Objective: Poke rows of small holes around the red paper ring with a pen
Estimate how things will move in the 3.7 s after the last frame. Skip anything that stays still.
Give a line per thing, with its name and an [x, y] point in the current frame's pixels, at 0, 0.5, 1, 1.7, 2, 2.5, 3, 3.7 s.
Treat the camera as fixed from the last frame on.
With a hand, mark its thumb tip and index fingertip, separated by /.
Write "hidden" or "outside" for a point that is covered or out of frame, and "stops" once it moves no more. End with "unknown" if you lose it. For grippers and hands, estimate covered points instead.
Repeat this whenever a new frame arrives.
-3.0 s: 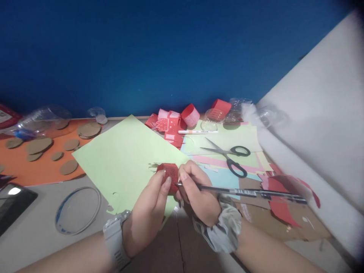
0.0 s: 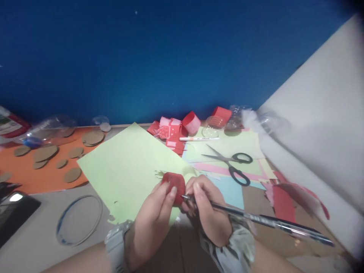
black pen with barcode label: [250, 218] [253, 230] [256, 229] [255, 231] [254, 233] stops
left hand: [175, 194]/[181, 189] [170, 195]/[178, 186] [175, 193]/[181, 186] [177, 191]/[183, 189] [174, 189]/[182, 185] [173, 189]/[182, 188] [174, 187]/[184, 189] [174, 192]/[180, 188]
right hand: [192, 183]/[188, 198] [189, 185]/[186, 199] [187, 186]/[186, 202] [186, 187]/[187, 203] [185, 189]/[189, 204] [189, 187]/[187, 202] stops

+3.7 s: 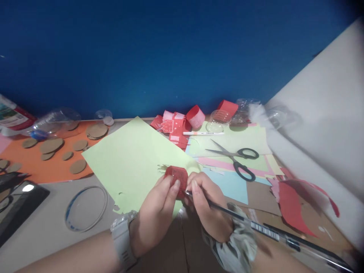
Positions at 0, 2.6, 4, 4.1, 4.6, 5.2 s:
black pen with barcode label: [260, 227] [264, 248] [266, 231] [266, 231] [265, 229] [265, 224]
left hand: [177, 184]/[183, 181] [176, 179]/[173, 199] [180, 182]/[187, 197] stops
right hand: [192, 180]/[192, 195] [203, 209]/[194, 212] [196, 180]/[192, 195] stops

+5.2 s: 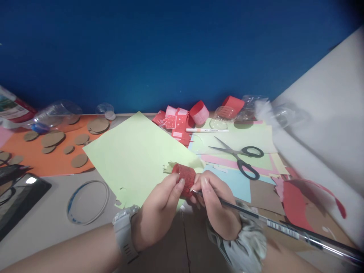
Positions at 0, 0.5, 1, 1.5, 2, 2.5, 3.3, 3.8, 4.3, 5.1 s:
black pen with barcode label: [271, 224] [268, 227] [267, 230] [265, 224] [264, 229] [270, 241] [278, 246] [280, 238] [279, 229] [278, 221]
left hand: [182, 180]/[190, 194] [181, 180]/[189, 191] [181, 180]/[188, 195] [183, 180]/[186, 194] [182, 180]/[184, 193] [184, 180]/[184, 198] [186, 184]/[187, 203] [190, 182]/[194, 201] [188, 179]/[195, 199] [189, 179]/[195, 199]
right hand: [198, 178]/[194, 195] [195, 181]/[194, 199] [195, 183]/[195, 201] [197, 182]/[196, 198] [196, 184]/[196, 201] [213, 200]/[197, 201] [220, 200]/[197, 197] [215, 186]/[201, 195] [209, 173]/[199, 187] [208, 173]/[201, 188]

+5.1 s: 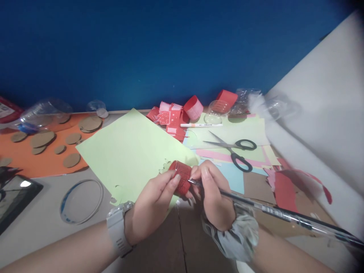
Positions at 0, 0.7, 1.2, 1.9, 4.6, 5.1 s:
red paper ring: [181, 177] [181, 177] [181, 177] [181, 176] [182, 167] [177, 167]
black pen with barcode label: [266, 209] [265, 207] [264, 206] [263, 206] [247, 223] [238, 219]
right hand: [200, 167]/[194, 181] [193, 172]/[191, 188] [192, 172]/[191, 188] [194, 170]/[189, 184] [189, 169]/[193, 182] [188, 169]/[192, 184]

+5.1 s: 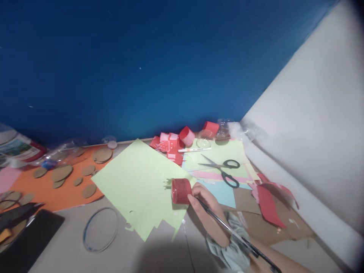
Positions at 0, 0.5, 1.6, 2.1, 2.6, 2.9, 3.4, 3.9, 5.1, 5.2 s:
red paper ring: [181, 191] [181, 195] [171, 186] [172, 192] [170, 187] [170, 187] [170, 188] stops
black pen with barcode label: [230, 231] [225, 229] [218, 218] [232, 224] [221, 221] [209, 218] [221, 195] stops
right hand: [190, 192]/[194, 205] [190, 194]/[193, 208] [190, 193]/[192, 198] [199, 189]/[198, 202] [186, 190]/[188, 192] [186, 191]/[183, 198] [181, 180]/[187, 188] stops

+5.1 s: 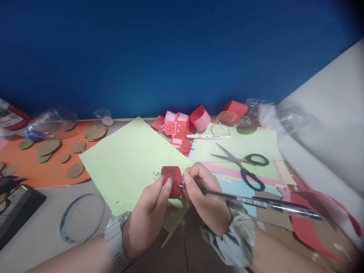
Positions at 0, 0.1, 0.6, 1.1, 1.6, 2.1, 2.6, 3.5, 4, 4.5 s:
black pen with barcode label: [247, 201] [246, 199] [245, 199] [247, 199] [246, 197] [247, 199] [249, 203] [251, 208] stops
right hand: [185, 173]/[192, 186] [185, 173]/[192, 186] [184, 174]/[190, 186] [182, 174]/[190, 187] [181, 176]/[191, 189] [182, 177]/[191, 190] [183, 178]/[191, 190] [182, 178]/[190, 191] [181, 180]/[190, 193] [179, 182]/[190, 194]

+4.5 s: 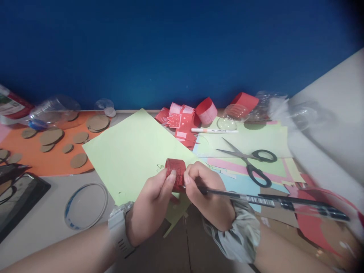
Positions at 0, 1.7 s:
black pen with barcode label: [262, 200] [233, 251]
left hand: [177, 171]/[177, 189] [192, 198]/[189, 167]
right hand: [184, 175]/[194, 187] [177, 253]/[172, 268]

